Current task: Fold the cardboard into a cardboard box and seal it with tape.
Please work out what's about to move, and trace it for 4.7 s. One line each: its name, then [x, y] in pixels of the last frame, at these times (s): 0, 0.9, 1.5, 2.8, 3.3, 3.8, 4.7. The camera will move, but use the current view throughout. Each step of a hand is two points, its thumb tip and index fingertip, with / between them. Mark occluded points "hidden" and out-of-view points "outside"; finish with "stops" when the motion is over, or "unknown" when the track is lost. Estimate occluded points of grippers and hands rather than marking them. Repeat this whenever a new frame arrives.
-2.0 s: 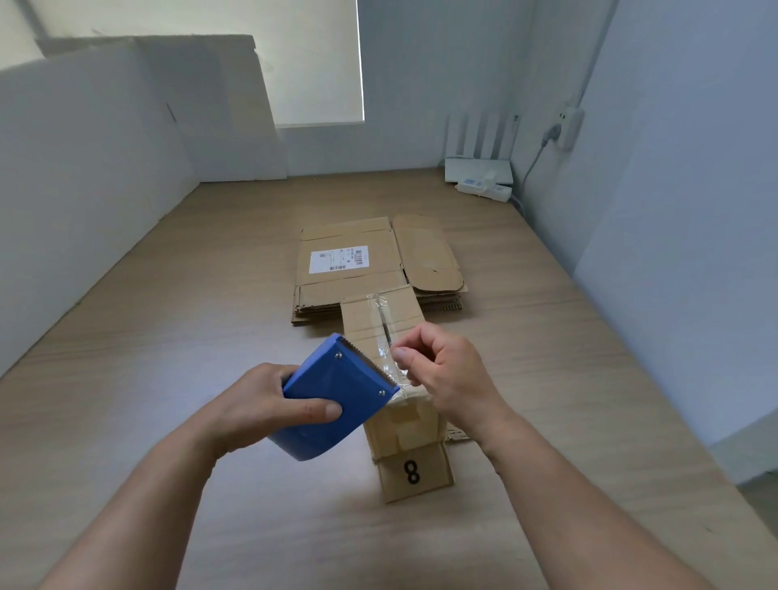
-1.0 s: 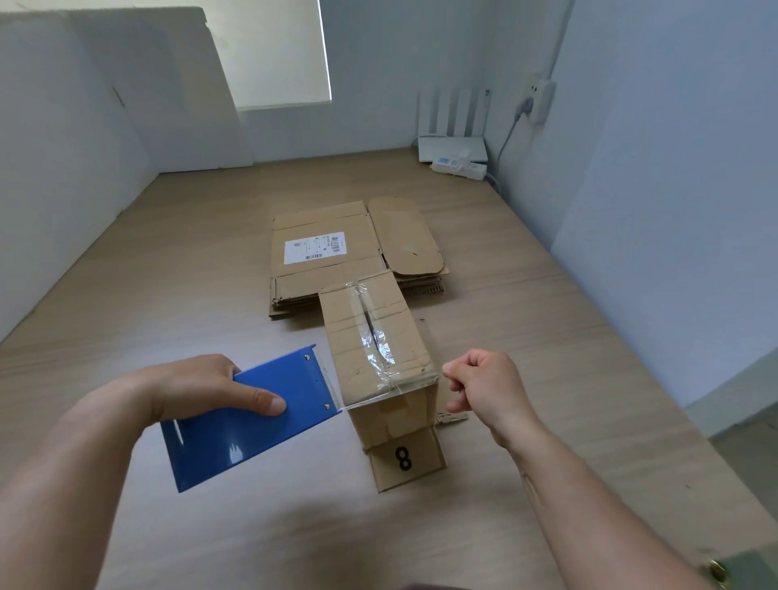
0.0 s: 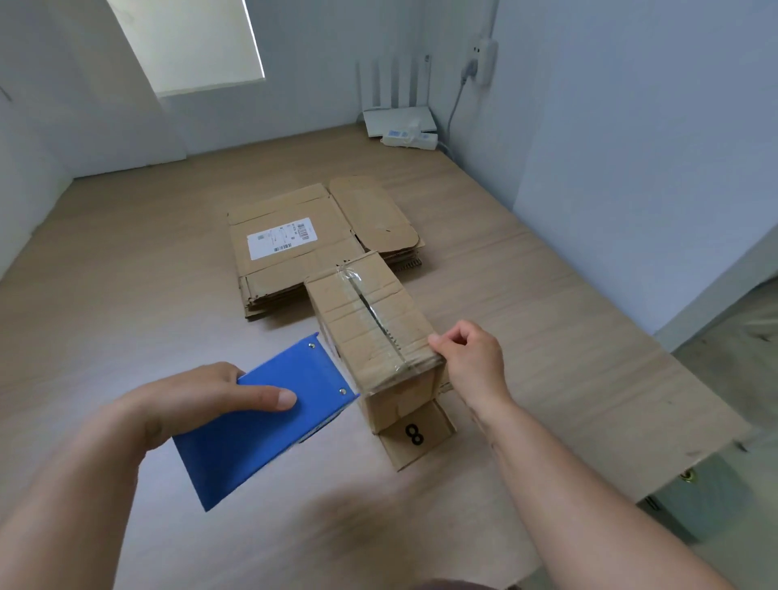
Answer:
blue tape dispenser: [261, 423] [249, 473] [241, 490] stops
narrow cardboard box marked 8: [378, 347] [375, 351] [384, 351] [385, 343] [382, 338] [384, 337] [412, 343]
left hand: [299, 413]/[272, 423] [267, 440]/[242, 447] [376, 380]/[347, 349] [356, 383]/[367, 375] [350, 382]/[350, 394] [357, 370]/[351, 394] [387, 343]/[354, 327]
right hand: [431, 335]/[444, 351] [428, 333]/[438, 349] [426, 333]/[435, 344] [433, 353]/[448, 363] [428, 350]/[449, 352] [436, 363]/[448, 359] [421, 321]/[426, 279]

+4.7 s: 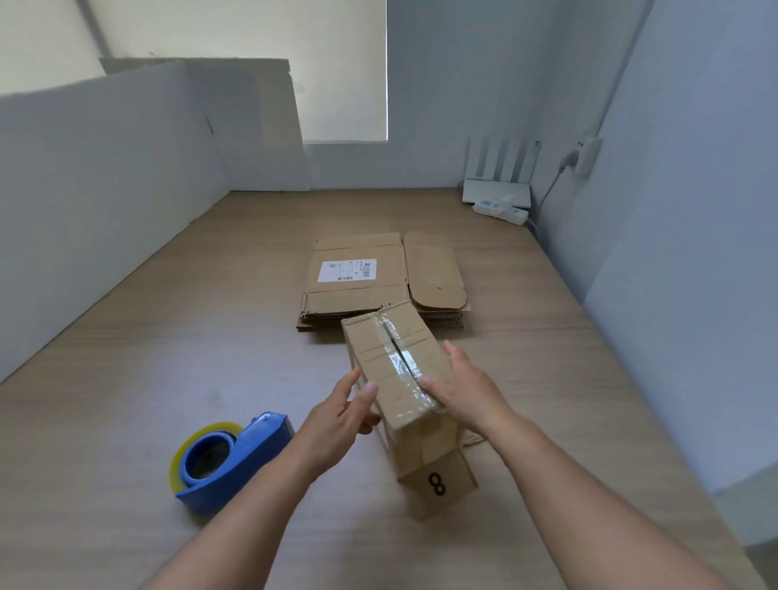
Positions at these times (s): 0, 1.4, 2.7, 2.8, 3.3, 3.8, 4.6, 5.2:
blue tape dispenser: [231, 464] [231, 464] [312, 423] [323, 424] [338, 428] [323, 400] [281, 396] [291, 407]
narrow cardboard box marked 8: [405, 393] [407, 378] [402, 376] stops
left hand: [373, 382]/[360, 361] [360, 391]/[340, 379] [311, 454]/[327, 420] [320, 454]/[334, 421] [336, 455]/[351, 423] [330, 415]/[333, 407] [325, 394]/[293, 397] [331, 408]/[303, 411]
right hand: [418, 376]/[441, 340] [417, 389]/[451, 341] [376, 391]/[374, 355] [371, 407]/[365, 366] [386, 412]/[385, 396] [416, 361]/[414, 372] [470, 400]/[465, 413] [448, 388]/[460, 411]

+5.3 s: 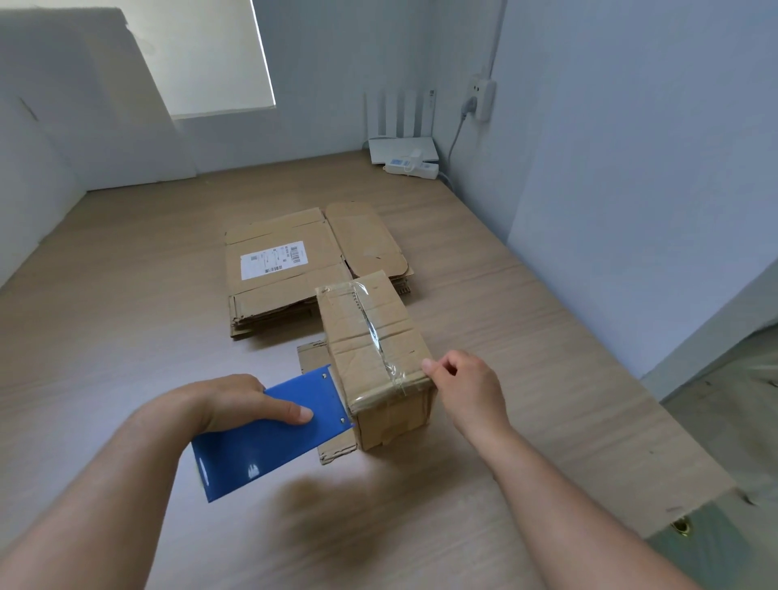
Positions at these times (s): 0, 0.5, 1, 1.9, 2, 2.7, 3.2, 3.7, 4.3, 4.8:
blue tape dispenser: [270, 433] [240, 440] [226, 459] [193, 500] stops
left hand: [314, 417]/[276, 428] [288, 422]/[247, 433] [257, 458]/[237, 468] [354, 370]/[331, 390] [345, 371]/[338, 393] [357, 398]/[333, 392] [332, 413]/[342, 390] [330, 419]/[336, 380] [338, 408]/[329, 424] [342, 387]/[328, 364]
right hand: [425, 358]/[438, 380] [422, 361]/[435, 384] [422, 358]/[434, 380] [372, 370]/[415, 366] [389, 361]/[409, 370] [407, 386]/[432, 378] [414, 384]/[431, 397] [433, 382]/[421, 383] [420, 385]/[440, 395] [414, 325]/[414, 346]

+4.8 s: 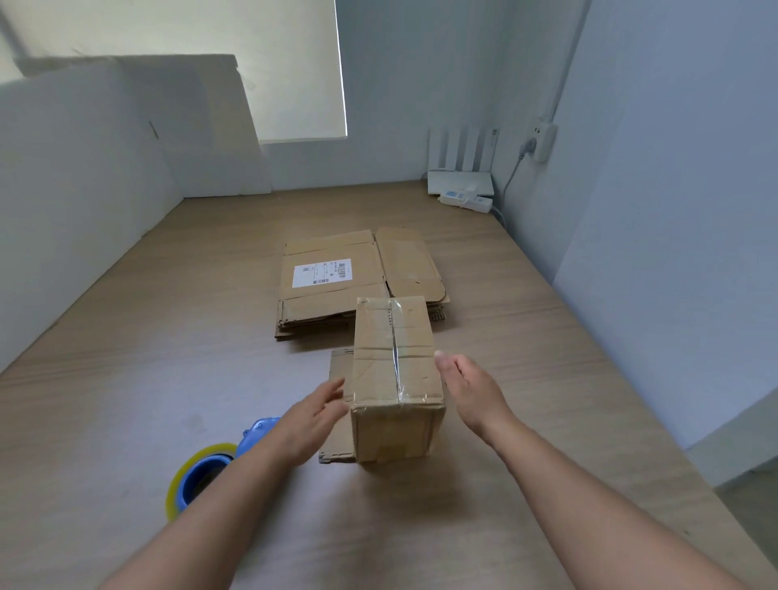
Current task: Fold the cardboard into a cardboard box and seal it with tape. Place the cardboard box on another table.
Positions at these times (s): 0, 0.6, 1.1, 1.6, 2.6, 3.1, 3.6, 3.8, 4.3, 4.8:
narrow cardboard box marked 8: [395, 377] [412, 398] [395, 380] [388, 380] [400, 422] [356, 388] [343, 401] [315, 446] outside hidden
left hand: [359, 397]/[351, 375] [361, 317]/[382, 340] [345, 347]/[351, 361] [329, 398]/[337, 376] [323, 434]/[349, 420] [303, 394]/[305, 392] [297, 445]/[308, 431] [233, 555]/[239, 502] outside unknown
right hand: [435, 350]/[435, 370] [447, 311]/[429, 337] [431, 358]/[444, 396] [459, 365]/[455, 366] [456, 320]/[484, 324] [392, 385]/[404, 384] [407, 391]/[431, 428] [384, 440]/[405, 481] outside unknown

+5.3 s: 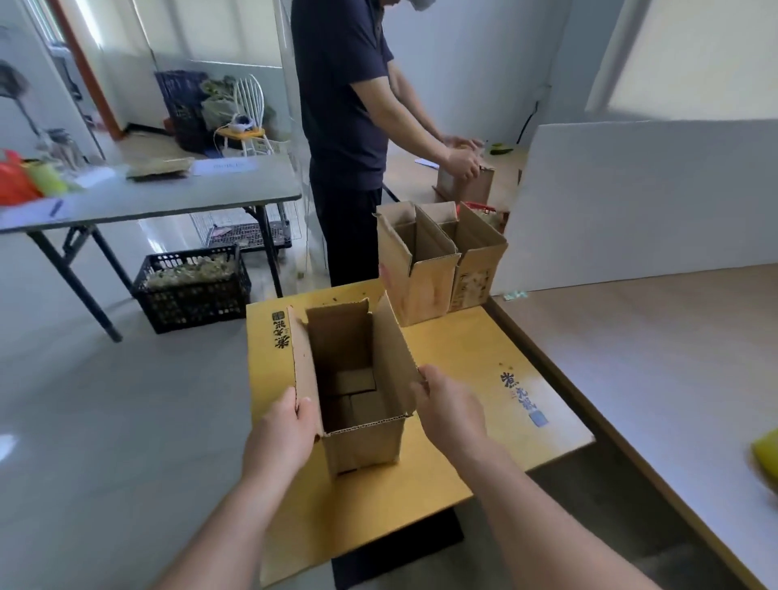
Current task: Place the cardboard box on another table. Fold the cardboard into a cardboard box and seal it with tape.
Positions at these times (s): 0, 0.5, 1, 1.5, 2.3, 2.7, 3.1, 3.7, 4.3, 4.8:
narrow cardboard box marked 8: [353, 382] [344, 312] [366, 271] [366, 273] [366, 273] hidden hidden hidden hidden hidden
left hand: [299, 394]/[295, 421] [305, 305]/[305, 318] [339, 257]/[333, 266] [358, 262]/[329, 250] [592, 410]/[575, 400] outside outside outside outside outside
right hand: [417, 374]/[417, 373] [379, 283]/[404, 243] [401, 243]/[410, 242] [422, 245]/[425, 247] [703, 467]/[694, 467] outside outside outside outside outside

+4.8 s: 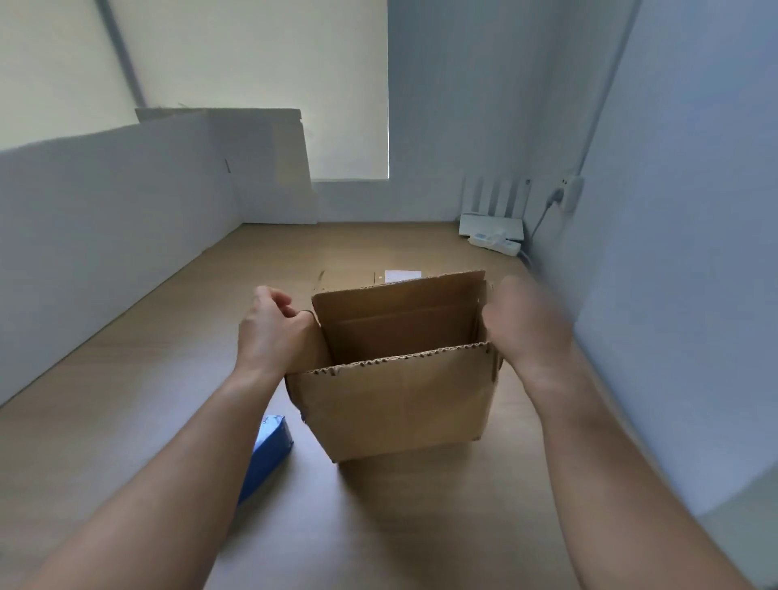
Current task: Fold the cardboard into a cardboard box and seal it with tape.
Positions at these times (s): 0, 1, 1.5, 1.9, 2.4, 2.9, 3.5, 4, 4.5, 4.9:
blue tape dispenser: [266, 454] [266, 454] [266, 454] [266, 454] [266, 454] [266, 454] [266, 454] [266, 454] [203, 465] [205, 386]
wide cardboard box with white label and rounded flaps: [396, 371] [393, 370] [389, 378] [390, 391] [401, 380] [369, 399] [369, 410] stops
left hand: [301, 305]/[288, 294] [337, 353]/[330, 330] [321, 345]/[293, 303] [316, 327]/[316, 317] [329, 322]/[330, 314] [300, 352]/[299, 343] [300, 358]/[299, 354] [285, 358]/[291, 355] [241, 461]/[204, 474] [219, 393]/[200, 403]
right hand: [504, 298]/[505, 303] [449, 343]/[468, 312] [446, 312]/[446, 315] [458, 330]/[453, 322] [463, 327]/[462, 321] [424, 361]/[421, 350] [422, 379]/[422, 366] [420, 387]/[428, 368] stops

